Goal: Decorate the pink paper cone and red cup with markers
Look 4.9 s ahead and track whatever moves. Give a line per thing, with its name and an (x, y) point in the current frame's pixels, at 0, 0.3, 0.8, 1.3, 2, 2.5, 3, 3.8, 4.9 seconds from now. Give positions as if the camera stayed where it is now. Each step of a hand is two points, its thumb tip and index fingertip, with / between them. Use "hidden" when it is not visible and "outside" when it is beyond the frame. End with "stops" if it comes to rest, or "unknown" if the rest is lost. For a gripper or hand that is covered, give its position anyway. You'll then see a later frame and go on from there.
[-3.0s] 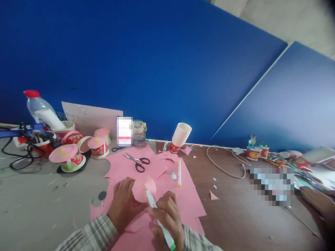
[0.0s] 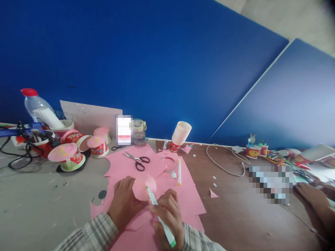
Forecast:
left hand: (149, 201)/(141, 189) (149, 202)/(140, 188) (146, 196)/(141, 186) (145, 196)/(142, 185) (145, 195)/(142, 187) (145, 195)/(141, 187) (147, 198)/(141, 187) stops
right hand: (155, 220)/(150, 211) (156, 224)/(150, 212) (155, 227)/(149, 215) (155, 227)/(149, 215) (152, 226)/(148, 216) (153, 228)/(148, 217) (155, 224)/(149, 214) stops

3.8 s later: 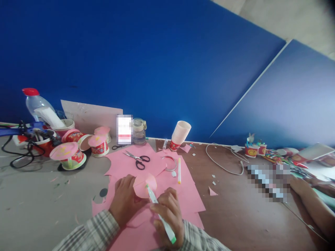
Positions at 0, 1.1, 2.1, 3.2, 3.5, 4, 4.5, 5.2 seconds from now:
left hand: (149, 199)/(142, 184) (148, 198)/(142, 185) (146, 194)/(142, 183) (145, 193)/(141, 182) (147, 195)/(141, 184) (145, 193)/(141, 184) (148, 199)/(141, 185) (148, 199)/(142, 185)

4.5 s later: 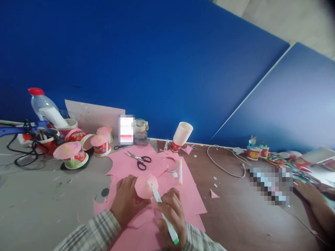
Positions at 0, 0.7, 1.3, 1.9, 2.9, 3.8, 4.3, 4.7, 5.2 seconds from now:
white marker with green end: (165, 213) (162, 213) (164, 215) (163, 215) (164, 215) (167, 223) (165, 221) (167, 216) (167, 215)
right hand: (159, 221)/(153, 207) (156, 221)/(152, 208) (159, 224)/(153, 210) (158, 225)/(153, 211) (160, 225)/(153, 211) (162, 226)/(155, 216) (159, 226)/(153, 216) (160, 220)/(155, 211) (160, 216)/(156, 209)

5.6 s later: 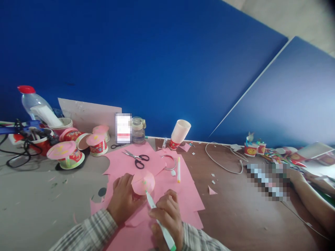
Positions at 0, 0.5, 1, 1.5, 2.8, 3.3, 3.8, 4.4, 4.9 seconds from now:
white marker with green end: (161, 222) (160, 223) (160, 223) (157, 219) (167, 208) (171, 187) (170, 194) (168, 214) (164, 216)
left hand: (144, 195)/(140, 186) (143, 193)/(141, 185) (143, 193)/(140, 185) (143, 192)/(140, 183) (146, 196)/(140, 177) (144, 198)/(145, 182) (148, 199)/(145, 182) (141, 199)/(144, 179) (145, 203)/(144, 180)
right hand: (153, 225)/(149, 216) (153, 225)/(149, 217) (153, 226)/(149, 218) (148, 219)/(146, 212) (162, 215)/(157, 199) (163, 192)/(164, 178) (163, 199)/(163, 184) (165, 227)/(157, 205) (161, 232)/(151, 211)

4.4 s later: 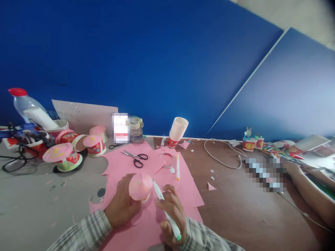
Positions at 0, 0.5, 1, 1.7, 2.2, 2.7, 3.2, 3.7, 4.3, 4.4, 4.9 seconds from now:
white marker with green end: (166, 211) (163, 213) (160, 211) (159, 211) (159, 212) (160, 211) (160, 209) (160, 210) stops
right hand: (164, 223)/(155, 202) (160, 228)/(150, 209) (157, 223)/(147, 207) (152, 220)/(146, 206) stops

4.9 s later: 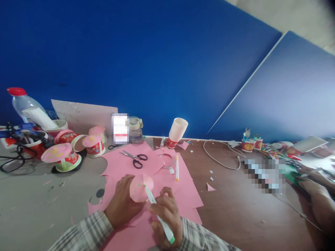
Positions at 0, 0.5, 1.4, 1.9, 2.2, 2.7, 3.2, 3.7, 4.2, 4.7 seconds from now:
white marker with green end: (160, 214) (160, 217) (158, 217) (159, 218) (162, 216) (161, 215) (161, 217) (163, 217) (162, 221) (160, 224)
right hand: (152, 222)/(147, 209) (153, 228)/(147, 214) (152, 227)/(147, 214) (153, 228)/(147, 213) (156, 226)/(149, 211) (155, 223)/(149, 210) (154, 225)/(148, 210) (157, 225)/(150, 210) (157, 232)/(150, 217) (154, 235)/(147, 221)

